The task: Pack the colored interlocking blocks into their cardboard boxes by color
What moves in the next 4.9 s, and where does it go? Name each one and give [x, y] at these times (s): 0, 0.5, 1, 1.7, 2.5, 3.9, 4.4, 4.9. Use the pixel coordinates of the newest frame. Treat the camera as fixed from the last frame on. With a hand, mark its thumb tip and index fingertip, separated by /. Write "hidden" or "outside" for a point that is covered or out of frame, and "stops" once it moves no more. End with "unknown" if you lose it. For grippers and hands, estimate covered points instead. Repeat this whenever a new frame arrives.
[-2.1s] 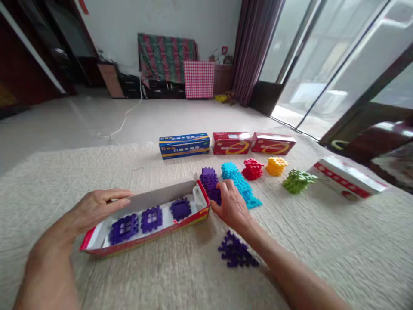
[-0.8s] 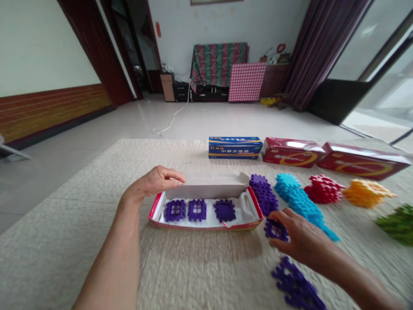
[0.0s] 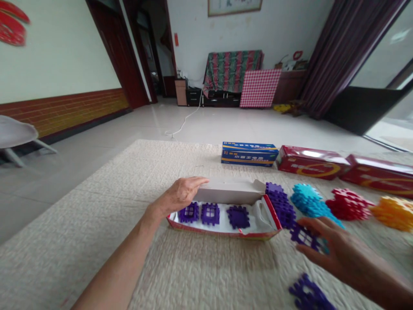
purple window block: [305, 237] [219, 212] [212, 211] [210, 213] [207, 214] [210, 210] stops
purple window block: hidden hidden hidden hidden hidden [286, 218] [287, 219] [286, 236]
left hand: [198, 187]/[211, 183] [192, 183]/[206, 182] [192, 183]/[206, 183] [204, 198]/[211, 189] [196, 185]/[207, 185] stops
right hand: [299, 241]/[296, 224] [221, 222]/[215, 204] [214, 218]/[208, 204] [284, 208]/[284, 208] [215, 215]/[214, 223] [293, 228]/[286, 209] [288, 225]/[284, 213] [292, 244]/[288, 232]

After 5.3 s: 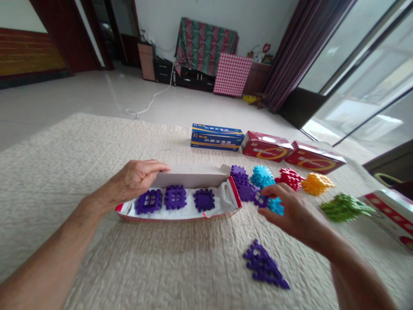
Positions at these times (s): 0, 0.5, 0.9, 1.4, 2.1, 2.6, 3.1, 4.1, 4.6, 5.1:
purple window block: [261, 199] [207, 194] [207, 199] stops
solid purple square block: [246, 193] [246, 193] [246, 193] [246, 193] [247, 198] [245, 209] [258, 198] [149, 199] stops
left hand: [157, 172]/[171, 173] [156, 171]/[171, 172] [156, 172]/[171, 172] [157, 172]/[169, 172] [156, 172]/[168, 171] [157, 172]/[169, 172] [155, 168]/[168, 168] [148, 158]/[159, 152] [155, 163]/[162, 161] [154, 166]/[159, 163]
right hand: [258, 207]/[258, 196] [216, 204]/[210, 192] [224, 196]/[220, 187] [253, 194]/[249, 181] [256, 196]/[251, 197] [246, 216]/[244, 204] [254, 203]/[253, 193] [147, 204]/[145, 198] [249, 178]/[249, 178] [246, 189]/[241, 179]

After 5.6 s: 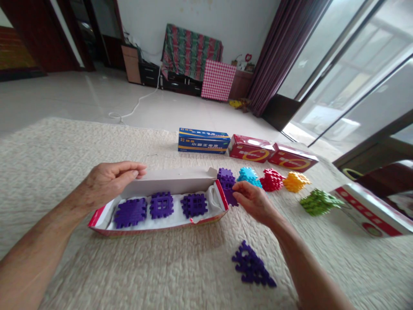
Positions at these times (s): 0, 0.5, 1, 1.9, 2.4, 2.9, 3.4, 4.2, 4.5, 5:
solid purple square block: [232, 196] [234, 208] [229, 186] [161, 205] stops
purple window block: hidden hidden hidden hidden [228, 185] [228, 187] [232, 202] [200, 198] [200, 199] [198, 203]
right hand: [235, 193]/[233, 191] [236, 216]/[231, 204] [227, 195]/[227, 183] [191, 189]/[192, 188] [233, 185]/[230, 179] [234, 188]/[230, 185] [231, 203]/[231, 200] [205, 208]/[201, 196] [206, 206]/[202, 195] [239, 174]/[238, 175]

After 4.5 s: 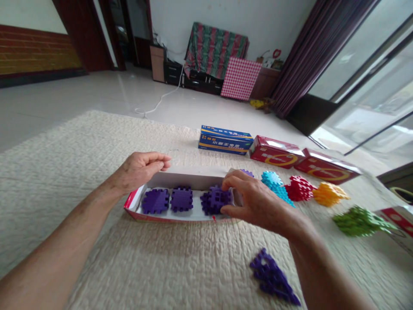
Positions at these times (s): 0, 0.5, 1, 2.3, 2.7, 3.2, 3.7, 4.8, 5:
solid purple square block: hidden [249, 183] [248, 184] [257, 195] [190, 188] [156, 200] stops
solid purple square block: hidden hidden hidden [247, 177] [247, 177] [247, 177] [247, 177] [253, 173] [249, 163]
right hand: [228, 206]/[225, 194] [265, 177]/[263, 178] [255, 186]/[250, 180] [251, 201]/[254, 190] [191, 200]/[189, 181] [159, 201]/[158, 187] [270, 170]/[268, 167] [254, 176]/[250, 166] [250, 173]/[246, 159]

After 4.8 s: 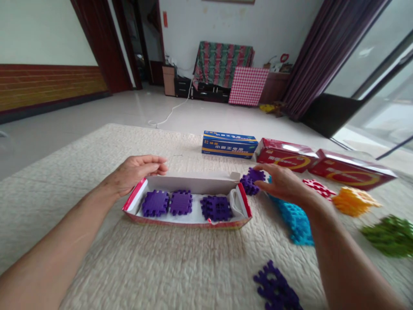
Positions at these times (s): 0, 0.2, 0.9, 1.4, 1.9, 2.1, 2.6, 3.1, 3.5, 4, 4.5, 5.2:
solid purple square block: [256, 176] [247, 163] [181, 197] [181, 201] stops
purple window block: hidden [247, 183] [247, 183] [247, 183] [249, 182] [249, 182] [251, 178] [218, 202] [216, 208] stops
purple window block: hidden hidden hidden hidden hidden hidden hidden hidden hidden [246, 189] [249, 183] [229, 171]
right hand: [257, 179]/[253, 169] [248, 174]/[243, 160] [181, 206]/[179, 196] [249, 167]/[248, 167] [256, 188]/[249, 179] [255, 187]/[249, 181] [254, 183]/[251, 173] [227, 213]/[219, 197] [230, 211]/[222, 197] [246, 180]/[238, 179] [255, 189]/[246, 181] [230, 183]/[226, 170]

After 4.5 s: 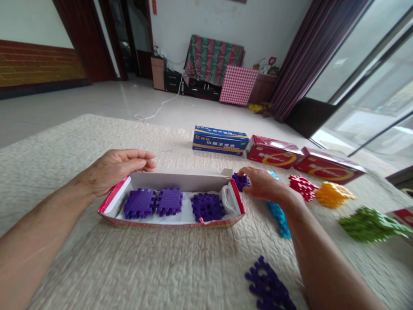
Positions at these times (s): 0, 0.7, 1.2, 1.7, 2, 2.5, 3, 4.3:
purple window block: [241, 180] [222, 167] [142, 200] [140, 203] stops
purple open frame block: hidden hidden [239, 182] [239, 182] [239, 182] [239, 180] [226, 163] [168, 202]
right hand: [247, 186]/[238, 178] [223, 180]/[219, 166] [151, 205]/[139, 198] [195, 170]/[191, 162] [247, 173]/[243, 164] [243, 186]/[237, 177] [228, 174]/[224, 159] [242, 188]/[235, 177]

